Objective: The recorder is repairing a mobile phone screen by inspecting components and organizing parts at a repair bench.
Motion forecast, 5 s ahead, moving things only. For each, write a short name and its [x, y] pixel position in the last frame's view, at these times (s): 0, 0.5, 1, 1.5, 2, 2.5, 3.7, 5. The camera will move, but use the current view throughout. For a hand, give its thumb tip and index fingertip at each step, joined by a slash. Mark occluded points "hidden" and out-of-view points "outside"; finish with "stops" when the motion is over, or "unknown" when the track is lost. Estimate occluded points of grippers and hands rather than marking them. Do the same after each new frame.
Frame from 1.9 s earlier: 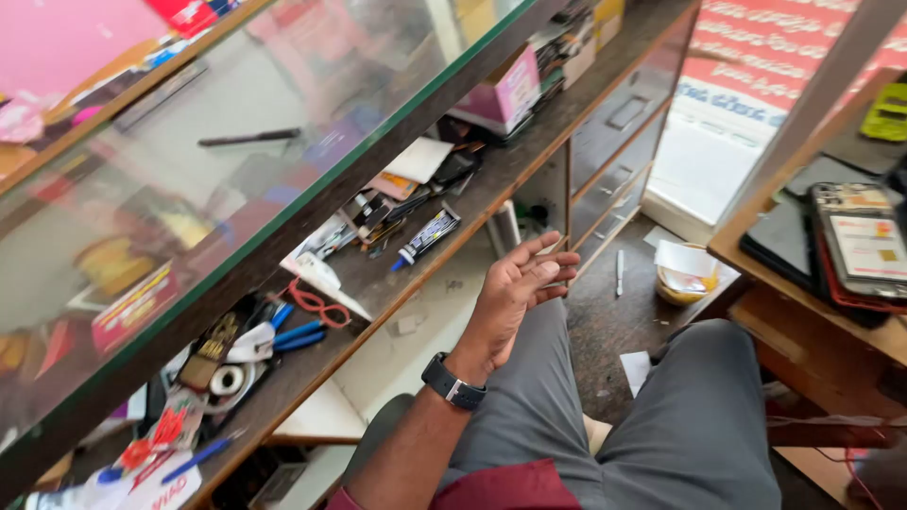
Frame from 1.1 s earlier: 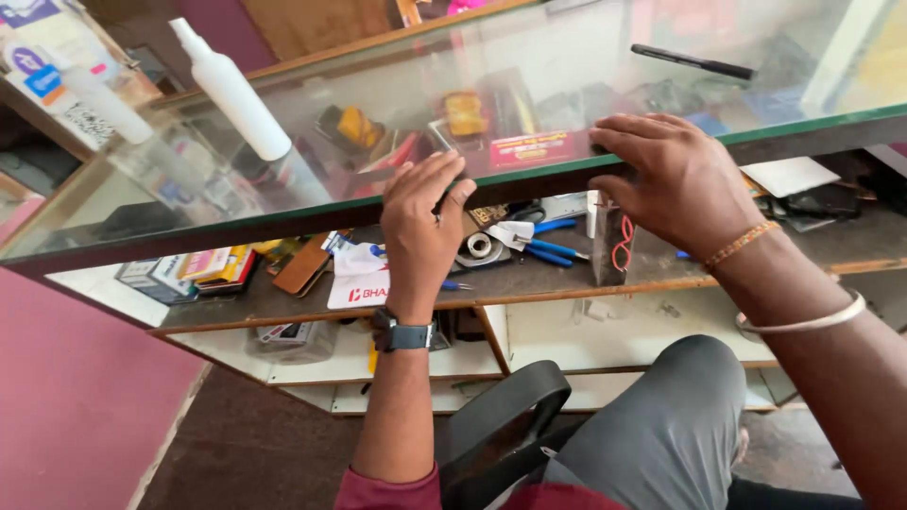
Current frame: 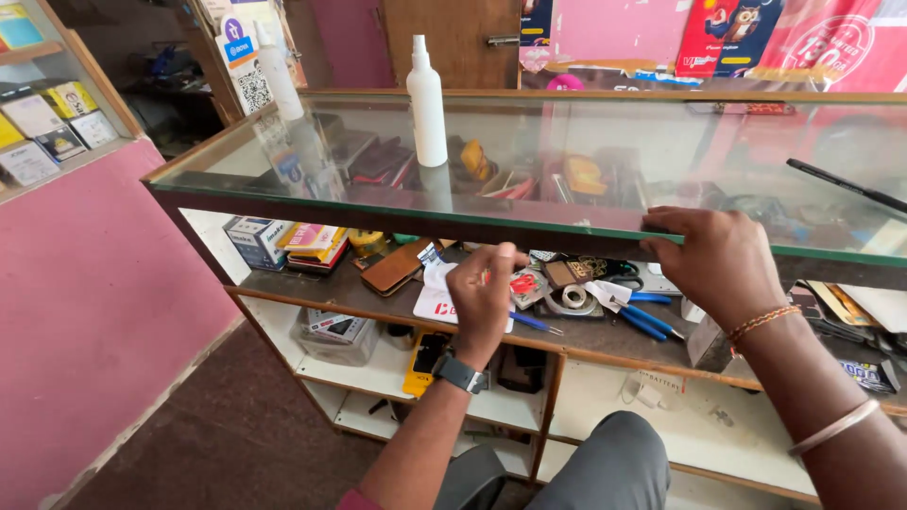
yellow multimeter with leads: [584, 174] [584, 174] [584, 174] [584, 174] [584, 174] [584, 174] [584, 174] [602, 333]
pink cardboard box of supplies: [507, 187] [507, 187] [495, 191] [480, 321] [520, 357] [504, 266] [473, 259] [473, 259]
black cardboard LCD screen box: [584, 201] [584, 201] [584, 201] [584, 201] [584, 201] [584, 201] [553, 224] [571, 371]
left hand: [507, 248]/[520, 259] [503, 213]/[491, 205] [496, 228]/[487, 222] [477, 360]/[427, 332] [520, 423]/[473, 400] [534, 275]/[495, 262] [568, 256]/[561, 250] [587, 398]/[532, 343]
right hand: [647, 246]/[645, 223] [652, 230]/[652, 207] [660, 238]/[660, 212] [664, 289]/[667, 255] [558, 400]/[577, 334] [620, 368]/[636, 317] [648, 338]/[659, 301] [605, 405]/[670, 320]

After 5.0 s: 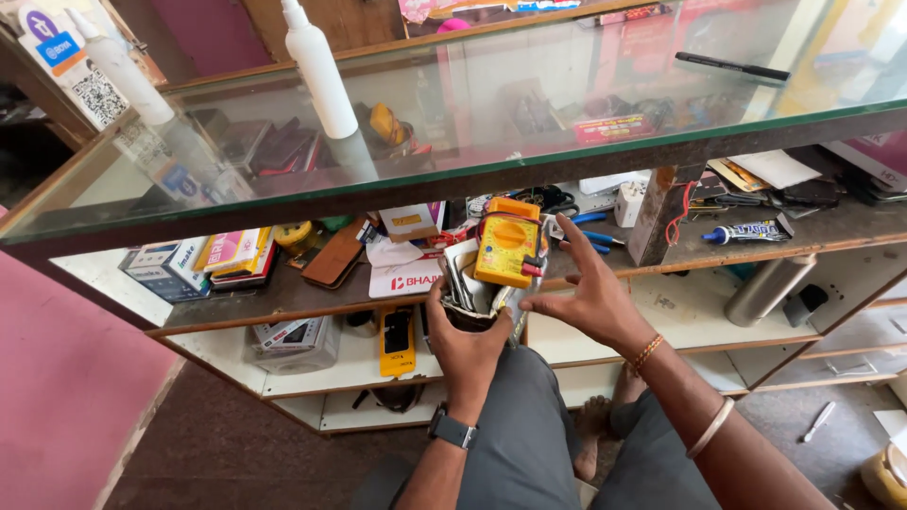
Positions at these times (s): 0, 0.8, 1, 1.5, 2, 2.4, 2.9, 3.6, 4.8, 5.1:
yellow multimeter with leads: [507, 245] outside outside outside outside outside stops
black cardboard LCD screen box: [482, 288] [609, 17] outside outside outside outside outside outside outside outside
left hand: [507, 308]/[446, 275] [572, 25]/outside outside outside outside outside outside outside outside outside
right hand: [523, 309]/[562, 214] outside outside outside outside outside outside outside outside outside

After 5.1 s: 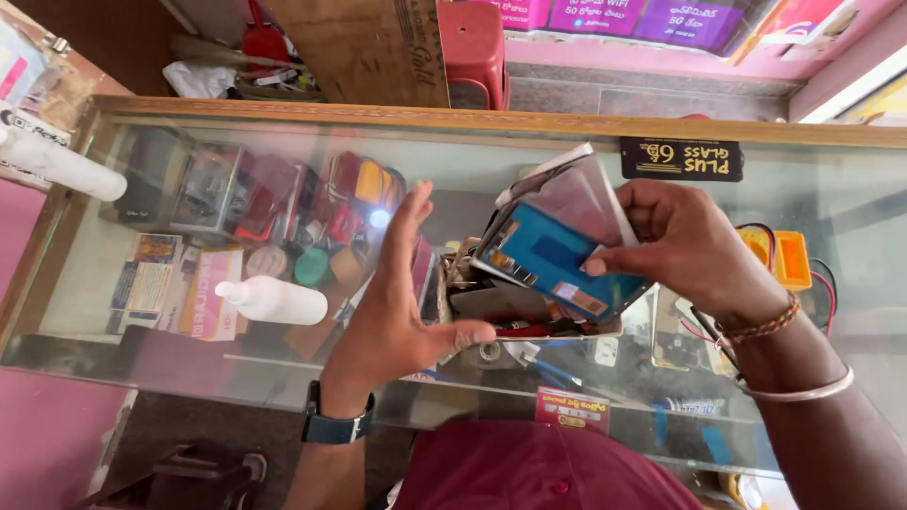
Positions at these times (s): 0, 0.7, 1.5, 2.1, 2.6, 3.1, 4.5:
black cardboard LCD screen box: [524, 305] [422, 221] [428, 213] stops
blue-backed phone screen: [558, 264] [633, 259] [560, 265] [634, 282] [611, 249] stops
grey phone screen with black flex cable: hidden hidden [517, 274] [544, 273] [553, 271] [595, 282] [643, 283]
grey phone screen with black flex cable: hidden hidden hidden hidden [514, 290] [541, 280] hidden
white bubble-wrap sleeve: [584, 191] [667, 212] [591, 249] [571, 295] [526, 341] [509, 276] [565, 305]
small white packet with star logos: hidden hidden [490, 249] [494, 250] [487, 250] [483, 255] [522, 251]
left hand: [485, 329]/[419, 194] [426, 282]/[339, 203] [501, 271]/[538, 257] [510, 274]/[558, 258] [527, 293]/[546, 270] [517, 286]/[537, 270] [522, 264]/[548, 275]
right hand: [593, 265]/[593, 228] [654, 264]/[640, 232] [583, 270]/[581, 262] [659, 286]/[657, 280] [584, 313]/[574, 293] [608, 325]/[595, 306] [578, 304]/[582, 288]

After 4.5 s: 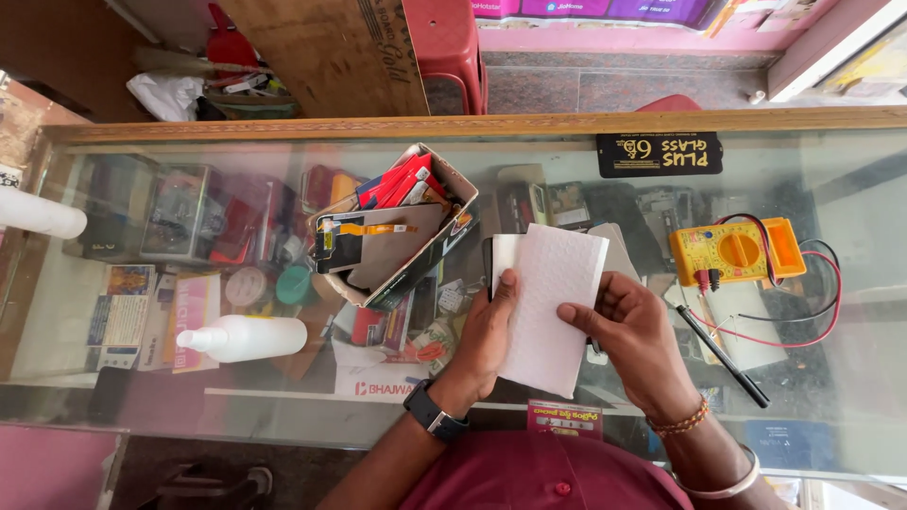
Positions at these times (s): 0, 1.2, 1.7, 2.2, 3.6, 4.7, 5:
white bubble-wrap sleeve: [554, 309] [545, 309] [552, 337] [591, 340] [568, 335] [556, 340] [555, 340]
notched phone screen with orange flex cable: hidden hidden [555, 334] [679, 337] [639, 183] [612, 202] [600, 209]
small white packet with star logos: [505, 258] [551, 264] stops
black phone screen with grey back and orange cable: [488, 266] hidden [516, 268] stops
left hand: [506, 272]/[535, 278] [587, 355]/[536, 244] [595, 377]/[554, 269] [580, 381]/[587, 264] [548, 348]/[620, 315] [525, 331]/[617, 311] [531, 339]/[620, 302]
right hand: [566, 308]/[570, 291] [579, 358]/[567, 323] [635, 379]/[646, 343] [704, 328]/[713, 356] [732, 139]/[724, 85] [683, 170]/[673, 120] [663, 192]/[650, 140]

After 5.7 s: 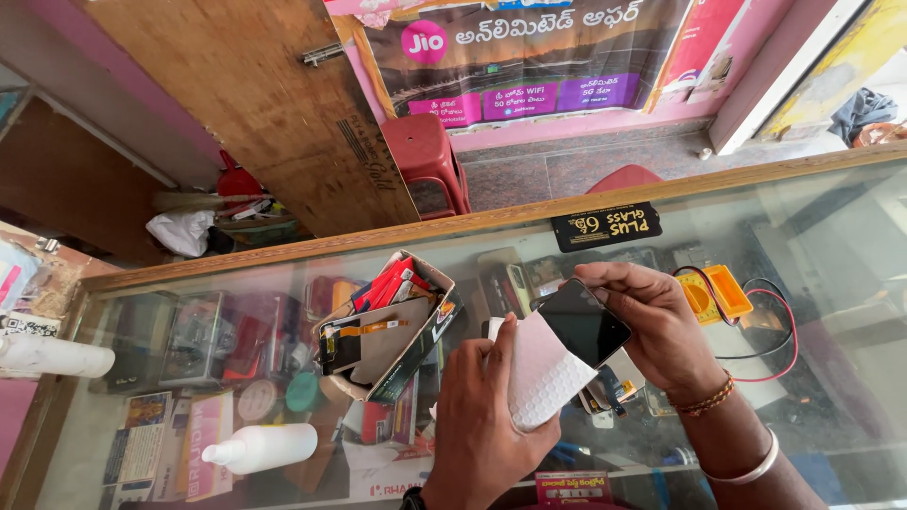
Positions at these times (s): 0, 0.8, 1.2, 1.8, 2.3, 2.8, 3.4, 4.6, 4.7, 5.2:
white bubble-wrap sleeve: [541, 371] [490, 374] [690, 382] [720, 417] [596, 335] [556, 353] stops
small white packet with star logos: [499, 329] [499, 329] [499, 329] [499, 329] [499, 329] [507, 367] [527, 399] [539, 355] [541, 355] [577, 347]
black phone screen with grey back and orange cable: [489, 348] [489, 348] [489, 348] [489, 348] [489, 348] [489, 348] [489, 348] [539, 380] [541, 380] [543, 416]
left hand: [550, 414]/[502, 315] [475, 365]/[504, 325] [551, 396]/[581, 362] [597, 382]/[608, 368] [517, 316]/[509, 295] [508, 375]/[492, 346] [534, 429]/[501, 365] [522, 413]/[494, 357] [519, 413]/[507, 365] [562, 428]/[527, 354]
right hand: [605, 293]/[584, 272] [566, 348]/[544, 312] [766, 390]/[746, 362] [754, 424]/[736, 411] [630, 342]/[628, 326] [604, 348]/[617, 326] [562, 387]/[546, 359] [585, 354]/[572, 351] [590, 347]/[580, 349] [637, 340]/[614, 332]

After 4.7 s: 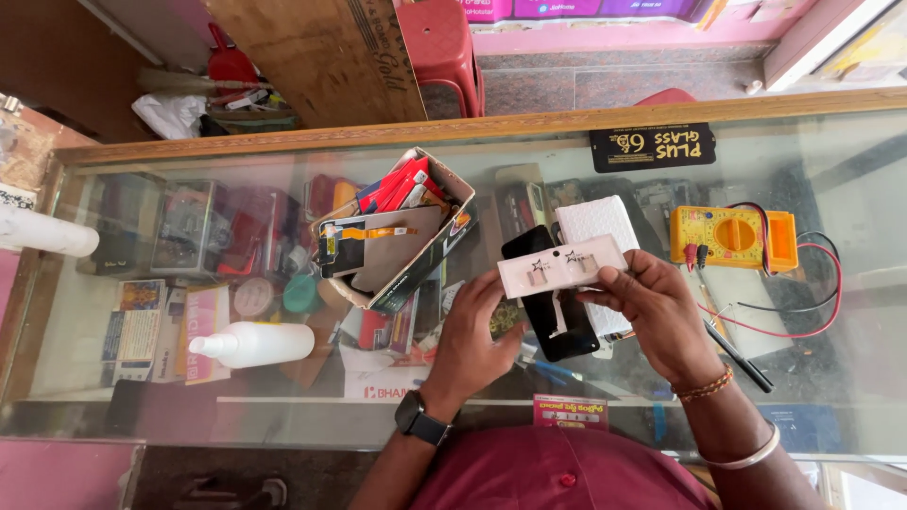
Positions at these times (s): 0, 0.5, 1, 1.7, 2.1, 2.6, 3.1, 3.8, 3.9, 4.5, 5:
small white packet with star logos: [563, 266] [606, 260] [799, 219] [697, 248] [678, 241] [651, 300] [583, 300] [628, 249] [613, 244] [625, 242] [625, 242]
black phone screen with grey back and orange cable: [551, 297] [548, 333] [557, 323] [526, 255] [521, 261] [535, 261] [573, 244] [604, 236] stops
grey and black phone screen with orange cable: [380, 239] [380, 239] [380, 239] [380, 239] [380, 239] [380, 239] [380, 239] [380, 233] [383, 233] [395, 211] [534, 255]
left hand: [523, 329]/[516, 279] [567, 347]/[539, 270] [534, 358]/[548, 265] [473, 243]/[544, 242] [470, 250]/[537, 242] [485, 247]/[553, 244] [542, 277]/[583, 271] [365, 240]/[349, 198] [368, 245]/[353, 202] [360, 224]/[353, 229] [515, 278]/[507, 289]
right hand: [611, 267]/[597, 269] [665, 263]/[639, 253] [885, 241]/[853, 261] [749, 270]/[743, 267] [720, 255]/[723, 213] [686, 275]/[678, 240] [599, 277]/[611, 235] [629, 250]/[648, 214] [622, 252]/[638, 230] [621, 264]/[630, 237] [561, 281]/[550, 257]

